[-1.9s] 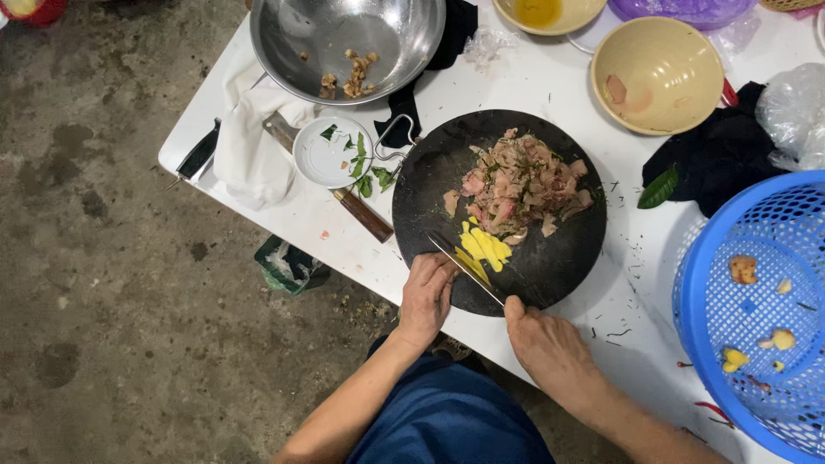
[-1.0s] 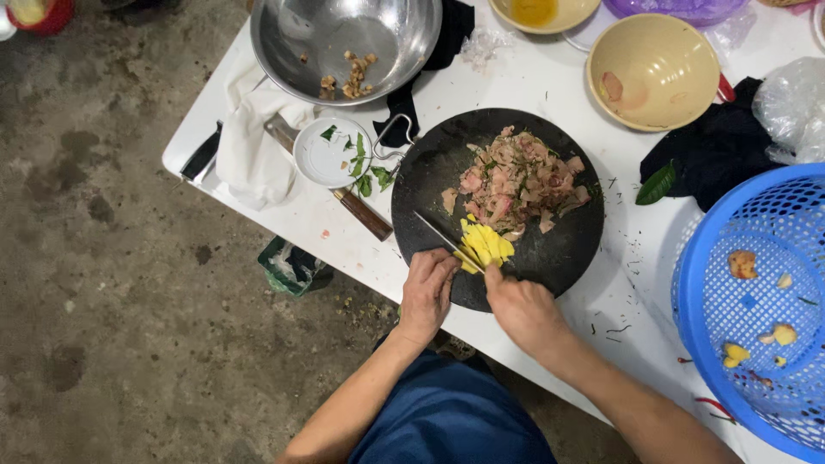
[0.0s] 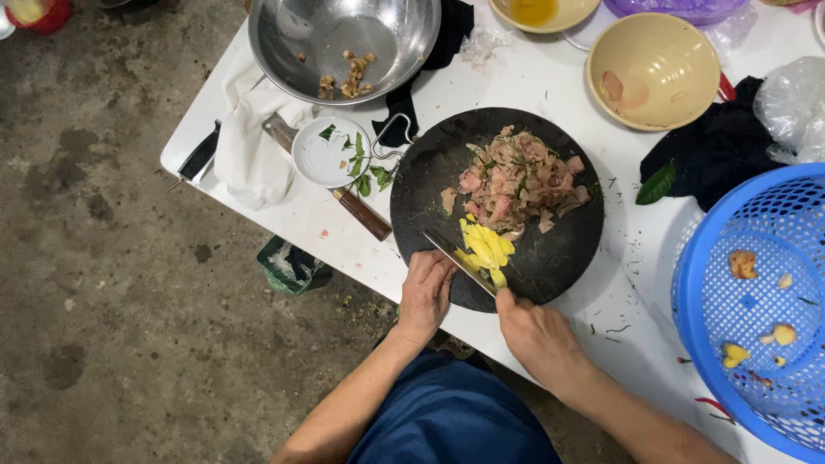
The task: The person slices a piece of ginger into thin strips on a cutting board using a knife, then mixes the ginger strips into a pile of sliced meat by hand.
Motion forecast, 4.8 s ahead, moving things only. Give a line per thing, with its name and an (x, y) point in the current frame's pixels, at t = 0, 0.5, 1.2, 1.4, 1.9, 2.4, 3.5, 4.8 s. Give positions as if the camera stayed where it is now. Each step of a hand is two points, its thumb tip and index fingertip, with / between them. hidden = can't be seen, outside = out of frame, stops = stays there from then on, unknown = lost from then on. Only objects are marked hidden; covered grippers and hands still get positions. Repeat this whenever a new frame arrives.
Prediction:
right hand: (512, 310)/(511, 303) (523, 316)/(522, 315) (508, 297)/(510, 297) (512, 303)/(514, 300) (516, 308)/(517, 308) (519, 312)/(520, 308) (510, 311)/(513, 311) (506, 303)/(506, 286)

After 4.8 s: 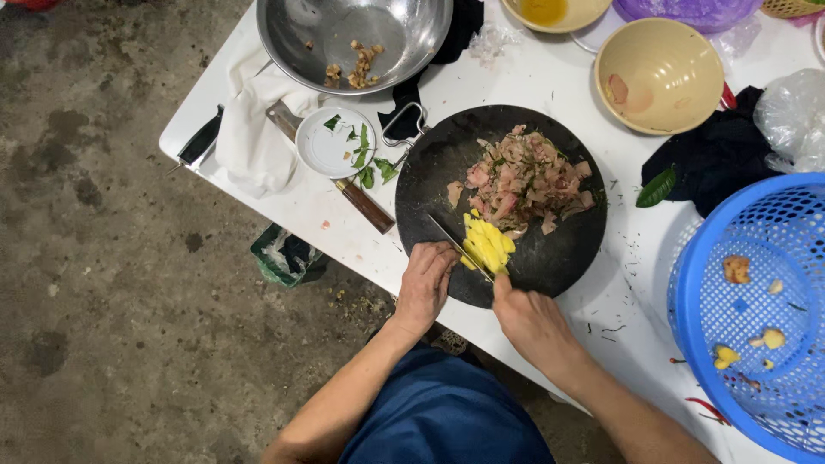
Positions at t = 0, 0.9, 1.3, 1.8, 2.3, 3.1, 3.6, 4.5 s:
kitchen knife with steel blade: (465, 253) (465, 254) (463, 253) (467, 256) (463, 258) (468, 261) (465, 260) (524, 232)
peeled yellow ginger: (467, 262) (466, 262) (465, 260) (466, 261) (467, 257) (465, 260) (464, 259) (499, 253)
left hand: (454, 265)/(457, 253) (452, 264)/(455, 253) (453, 265)/(455, 252) (452, 270)/(456, 253) (457, 267)/(458, 253) (454, 269)/(454, 254) (454, 269)/(455, 256) (470, 255)/(492, 234)
right hand: (505, 298)/(505, 282) (496, 300)/(507, 298) (500, 300)/(503, 300) (492, 305)/(504, 308) (504, 308)/(504, 307) (495, 310)/(505, 314) (492, 312)/(503, 312) (542, 284)/(559, 288)

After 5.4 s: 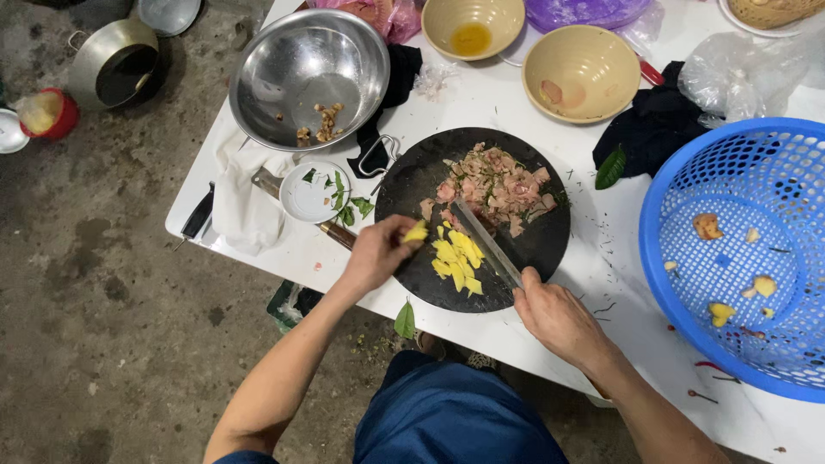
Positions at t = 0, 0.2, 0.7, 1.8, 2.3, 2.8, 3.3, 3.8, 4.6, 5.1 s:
kitchen knife with steel blade: (490, 246) (497, 246) (536, 236) (532, 242) (531, 243) (539, 247) (538, 248) (536, 253) stops
peeled yellow ginger: (458, 260) (458, 260) (458, 260) (458, 260) (471, 271) (469, 275) (470, 276) (454, 268) (450, 260) (455, 249)
bunch of yellow ginger slices: (415, 233) (404, 221) (402, 210) (423, 224) (402, 218) stops
left hand: (418, 246)/(415, 228) (405, 229)/(400, 220) (467, 236)/(480, 229) (422, 236)/(424, 205) (467, 277)/(480, 261) (460, 269)/(467, 266) (464, 268)/(475, 255) (445, 272)/(448, 264) (439, 268)/(439, 257) (447, 245)/(453, 236)
right hand: (517, 291)/(532, 296) (524, 291)/(537, 294) (556, 290)/(569, 294) (556, 301)/(557, 292) (553, 300)/(566, 297) (560, 299)/(574, 303) (557, 301)/(568, 306) (555, 305)/(569, 312) stops

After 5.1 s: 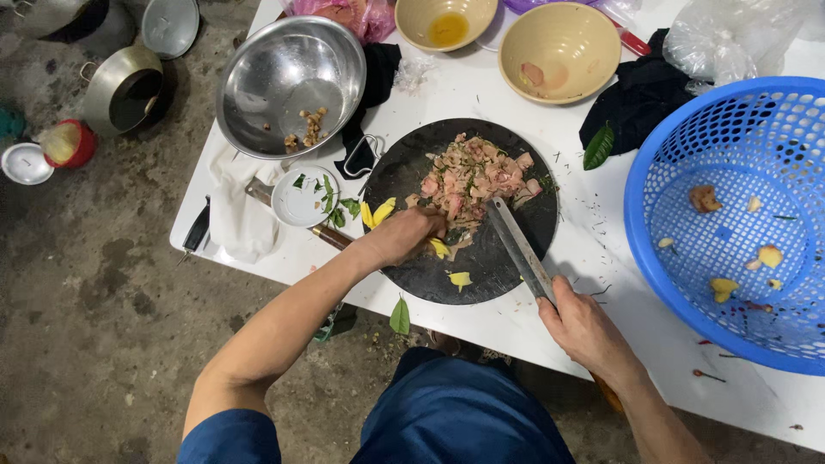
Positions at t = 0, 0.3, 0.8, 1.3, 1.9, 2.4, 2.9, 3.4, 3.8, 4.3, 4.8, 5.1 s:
kitchen knife with steel blade: (523, 250) (522, 251) (519, 254) (514, 261) (488, 260) (484, 265) (484, 270) (496, 271) (474, 267) (467, 275) (458, 277) (447, 263)
peeled yellow ginger: (438, 247) (435, 251) (456, 273) (461, 287) (438, 252) (430, 258) (430, 258) (439, 263) stops
left hand: (432, 243)/(438, 234) (427, 256)/(431, 243) (456, 285)/(454, 263) (453, 291)/(454, 277) (428, 256)/(430, 251) (408, 263)/(405, 247) (404, 237)/(397, 224) (435, 241)/(434, 234) (424, 280)/(420, 265) (423, 274)/(422, 260) (431, 272)/(431, 257) (430, 272)/(431, 258)
right hand: (543, 302)/(557, 301) (544, 303)/(554, 304) (543, 309)/(556, 312) (537, 312)/(551, 310) (519, 303)/(532, 300) (514, 307)/(528, 306) (515, 312)/(526, 310) (528, 319)/(538, 319) (514, 309)/(521, 313) (505, 321)/(513, 310) (501, 322)/(501, 318) (487, 303)/(492, 298)

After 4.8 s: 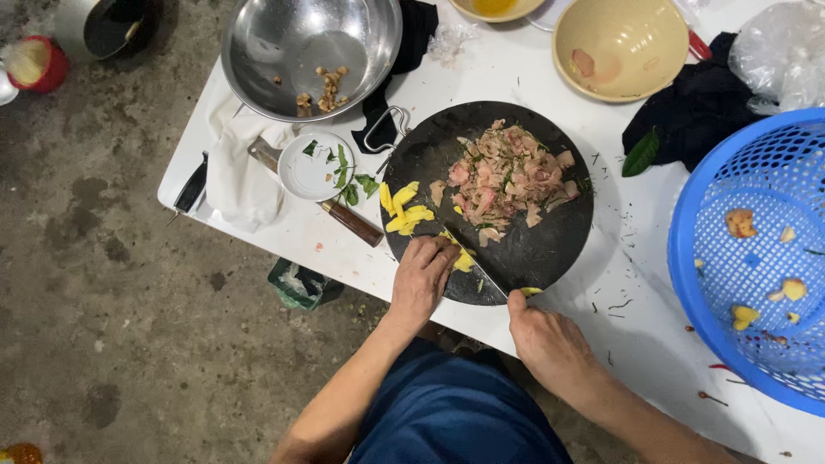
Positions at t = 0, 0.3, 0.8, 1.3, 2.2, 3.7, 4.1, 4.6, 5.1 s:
kitchen knife with steel blade: (480, 267) (469, 252) (467, 251) (463, 249) (463, 249) (465, 239) (473, 244) (470, 253) (464, 245)
right hand: (522, 318)/(521, 313) (509, 297)/(514, 292) (513, 302)/(515, 298) (504, 297)/(505, 294) (506, 300)/(510, 298) (505, 282)/(509, 281) (503, 293)/(515, 294) (509, 300)/(512, 300) (505, 293)/(510, 291)

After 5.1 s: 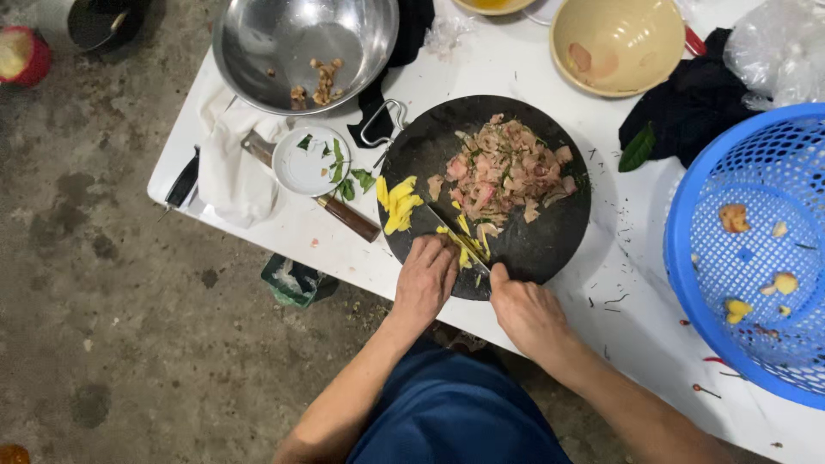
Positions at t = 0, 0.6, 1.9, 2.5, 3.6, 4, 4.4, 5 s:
right hand: (504, 290)/(508, 288) (504, 298)/(508, 298) (507, 294)/(505, 295) (493, 291)/(496, 289) (493, 296)/(495, 295) (493, 290)/(497, 290) (493, 304)/(496, 301) (492, 298)/(495, 296)

